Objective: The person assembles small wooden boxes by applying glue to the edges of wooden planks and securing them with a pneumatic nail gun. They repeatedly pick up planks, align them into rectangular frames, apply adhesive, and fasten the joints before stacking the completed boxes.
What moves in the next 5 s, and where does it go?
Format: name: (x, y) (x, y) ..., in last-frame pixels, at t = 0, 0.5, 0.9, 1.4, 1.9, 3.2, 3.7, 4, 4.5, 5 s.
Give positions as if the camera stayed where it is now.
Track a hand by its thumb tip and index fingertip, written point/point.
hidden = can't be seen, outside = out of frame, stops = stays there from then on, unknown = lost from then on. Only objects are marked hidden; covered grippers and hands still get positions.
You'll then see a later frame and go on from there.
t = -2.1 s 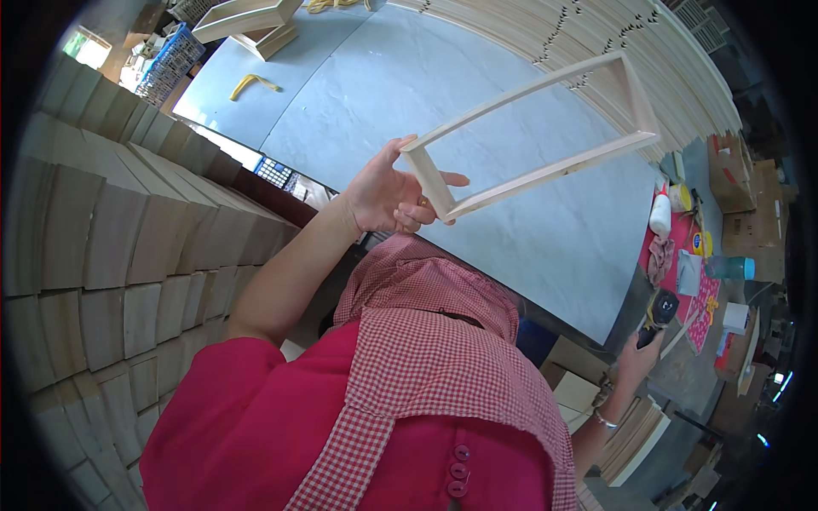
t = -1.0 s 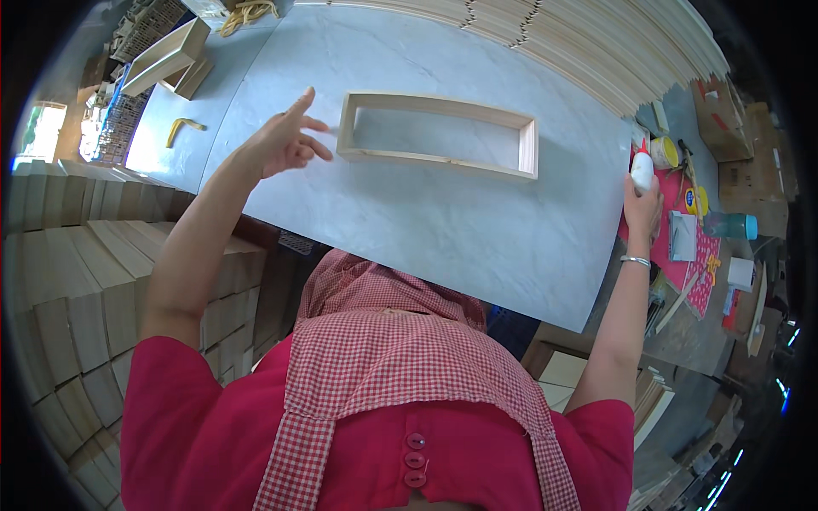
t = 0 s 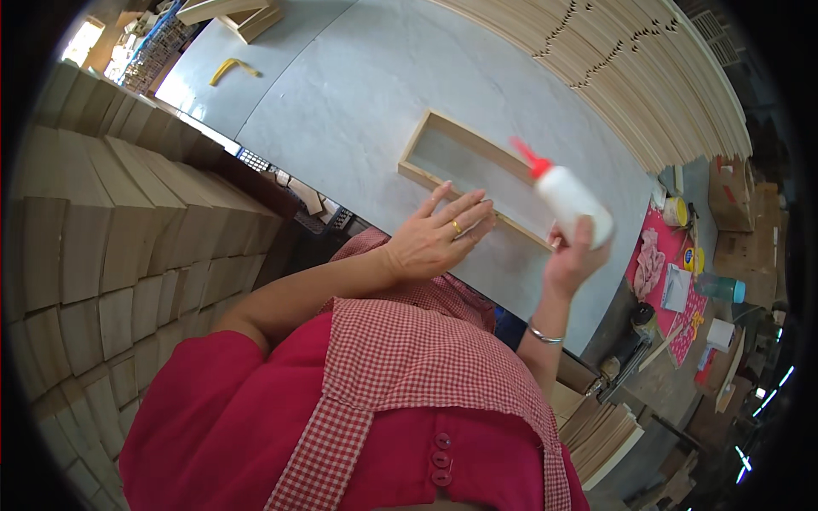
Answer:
white glue bottle with red nozzle: (570, 202) (477, 185) (483, 164) (500, 144) (553, 186) (605, 284) (536, 248) (471, 196) (524, 238) (569, 280)
left hand: (467, 243)/(489, 223) (469, 264)/(480, 234) (468, 264)/(479, 238) (468, 264)/(485, 233) (465, 261)/(484, 230) (457, 255)/(479, 227) (465, 262)/(479, 237) (463, 264)/(472, 240) (466, 265)/(477, 238) (461, 261)/(478, 237)
right hand: (586, 215)/(593, 205) (475, 199)/(510, 166) (479, 172)/(517, 149) (494, 147)/(532, 135) (552, 186)/(580, 182) (607, 286)/(627, 286) (542, 256)/(565, 244) (472, 201)/(507, 185) (528, 240)/(553, 231) (575, 282)/(594, 279)

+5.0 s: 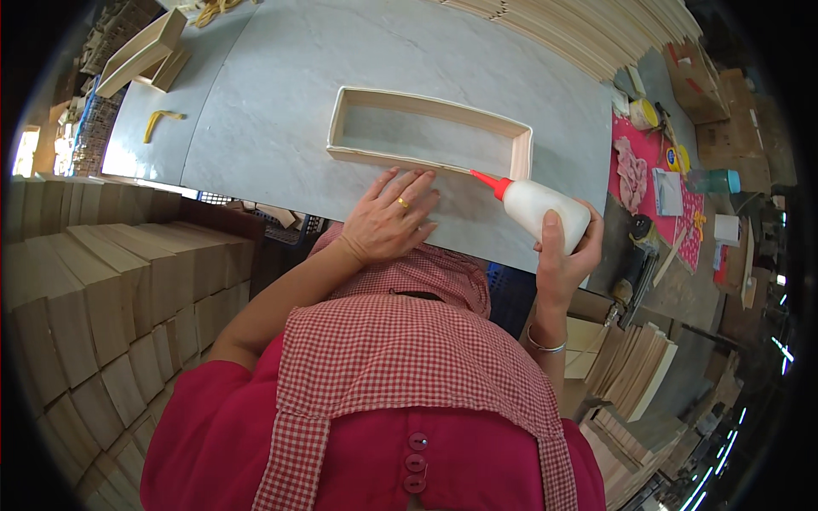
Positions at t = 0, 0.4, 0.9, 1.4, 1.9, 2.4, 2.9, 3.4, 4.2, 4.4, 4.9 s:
white glue bottle with red nozzle: (543, 211) (580, 231) (621, 193) (625, 137) stops
thin flat wooden panel: hidden hidden hidden hidden (569, 365) (569, 365) (579, 355) (677, 250) (434, 126) (434, 123) (430, 129)
left hand: (427, 226)/(435, 196) (424, 225)/(432, 196) (416, 229)/(423, 198) (403, 227)/(410, 198) (398, 207)/(405, 180) (401, 204)/(410, 176) (403, 207)/(414, 178) (401, 205)/(408, 177) (317, 122)/(326, 114) (320, 155)/(310, 137) (329, 151)/(323, 142)
right hand: (550, 212)/(571, 203) (587, 231)/(603, 226) (624, 198)/(635, 204) (632, 137)/(635, 149) (666, 277)/(672, 280) (564, 313)/(567, 346) (571, 358)/(566, 362) (645, 308)/(649, 304) (519, 192)/(536, 123) (518, 178)/(527, 112) (501, 178)/(509, 117)

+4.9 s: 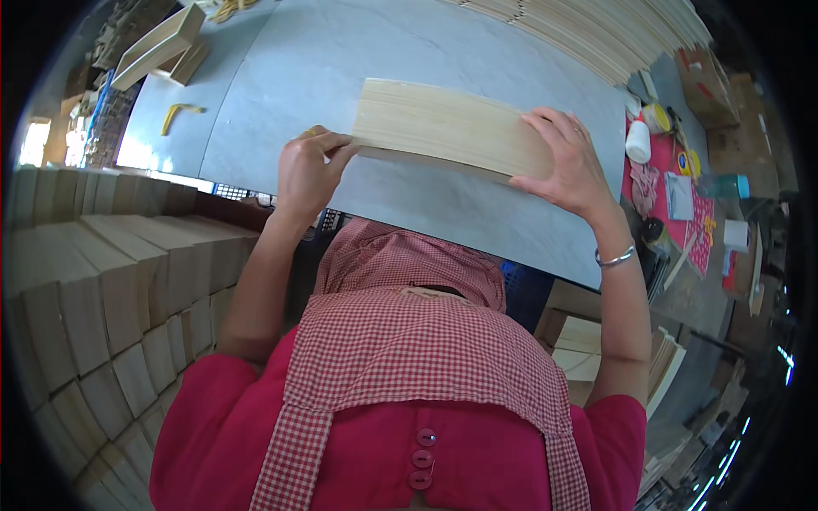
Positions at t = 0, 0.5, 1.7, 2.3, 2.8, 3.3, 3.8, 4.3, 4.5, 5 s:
rectangular wooden box frame: (447, 155) (447, 155) (447, 155) (447, 155) (459, 136) (459, 136) (465, 138) (467, 140) (467, 139) (459, 135)
thin flat wooden panel: (452, 129) (448, 131) (472, 136) (486, 136) (475, 131) (475, 131) (479, 135) (483, 137) (483, 136) (474, 132)
left hand: (352, 147)/(346, 139) (351, 149)/(345, 145) (338, 151)/(334, 147) (329, 155)/(323, 139) (502, 185)/(507, 148) (502, 181)/(507, 149) (500, 181)/(507, 147) (505, 181)/(509, 151) stops
right hand: (520, 178)/(529, 119) (514, 180)/(519, 120) (538, 191)/(544, 198) (545, 182)/(549, 183) (532, 138)/(538, 142) (533, 140)/(539, 148) (545, 183)/(551, 177) (534, 198)/(538, 205) (536, 199)/(540, 207) (538, 158)/(541, 166)

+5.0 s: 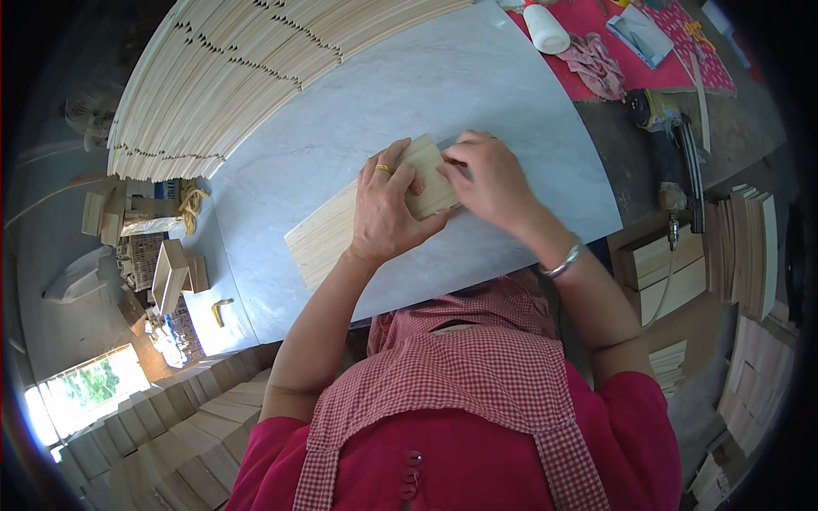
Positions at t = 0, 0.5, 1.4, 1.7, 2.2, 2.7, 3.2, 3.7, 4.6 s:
rectangular wooden box frame: (372, 213) (375, 219) (391, 208) (393, 208) (393, 209) (394, 210) (394, 211) (395, 214) (391, 192)
yellow pneumatic nail gun: (661, 130) (655, 119) (529, 180) (516, 188) (508, 162) (485, 156) (454, 107) (446, 94) hidden
left hand: (438, 210)/(411, 190) (445, 205)/(414, 189) (455, 196)/(428, 172) (457, 197)/(430, 162) (455, 198)/(430, 161) (456, 199)/(431, 162) (456, 202)/(428, 159) (457, 205)/(431, 160) (373, 241)/(340, 211)
right hand: (446, 169)/(457, 171) (644, 144)/(666, 117) (524, 220)/(556, 198) (511, 225)/(545, 215) (507, 203)/(538, 208) (486, 191)/(519, 197) (460, 146)/(495, 139) (454, 136)/(485, 121) unknown

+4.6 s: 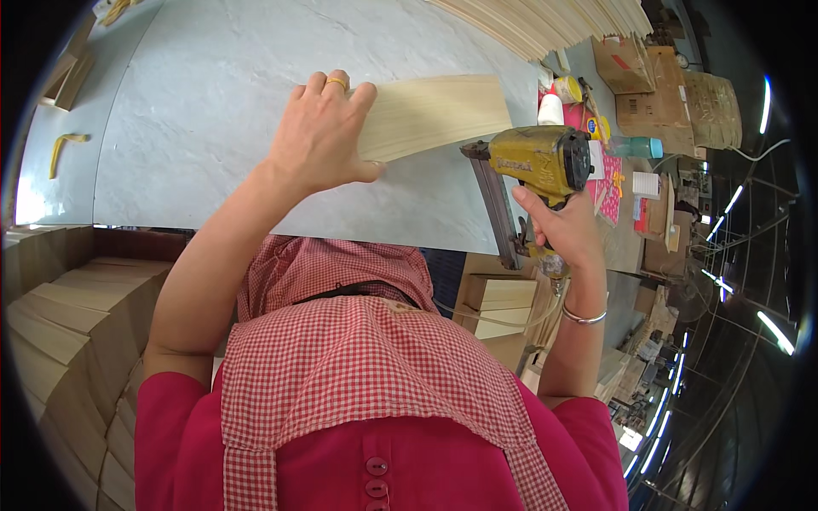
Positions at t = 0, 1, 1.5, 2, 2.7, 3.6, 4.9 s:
rectangular wooden box frame: (409, 125) (405, 128) (403, 128) (399, 128) (392, 125) (391, 124) (417, 126)
yellow pneumatic nail gun: hidden (513, 166) (455, 185) (454, 184) (433, 133) (422, 62) (497, 63)
left hand: (356, 154)/(355, 103) (350, 174)/(345, 114) (352, 175)/(343, 114) (353, 176)/(343, 109) (355, 178)/(325, 85) (356, 152)/(292, 90) (406, 154)/(405, 105)

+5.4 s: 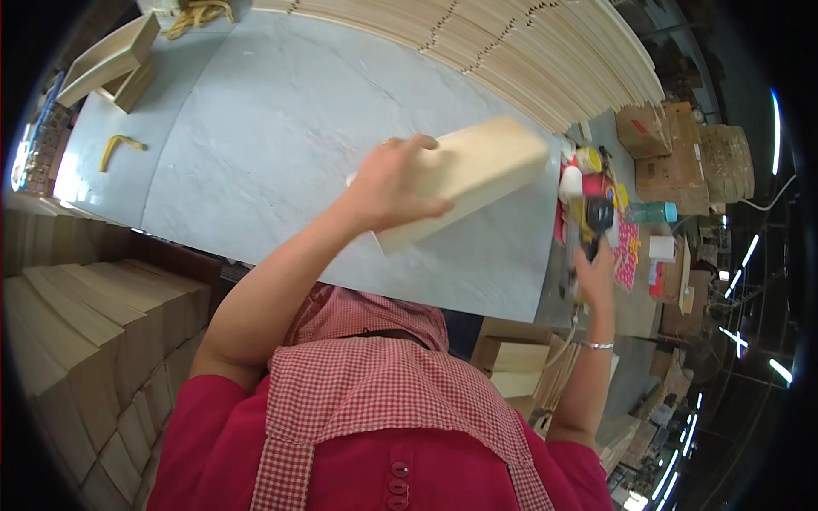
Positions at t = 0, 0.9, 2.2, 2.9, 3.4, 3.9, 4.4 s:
rectangular wooden box frame: (450, 187) (241, 140) hidden hidden hidden hidden hidden
yellow pneumatic nail gun: (591, 224) hidden hidden hidden hidden hidden (590, 296)
thin flat wooden panel: (450, 170) (246, 147) hidden hidden hidden hidden hidden
left hand: (439, 193)/(429, 155) (282, 221)/(284, 198) unknown
right hand: (576, 248)/(590, 231) (451, 230)/(458, 212) (412, 214)/(413, 205) (422, 208)/(423, 201) (433, 215)/(438, 208) (433, 232)/(436, 226) (433, 245)/(438, 241)

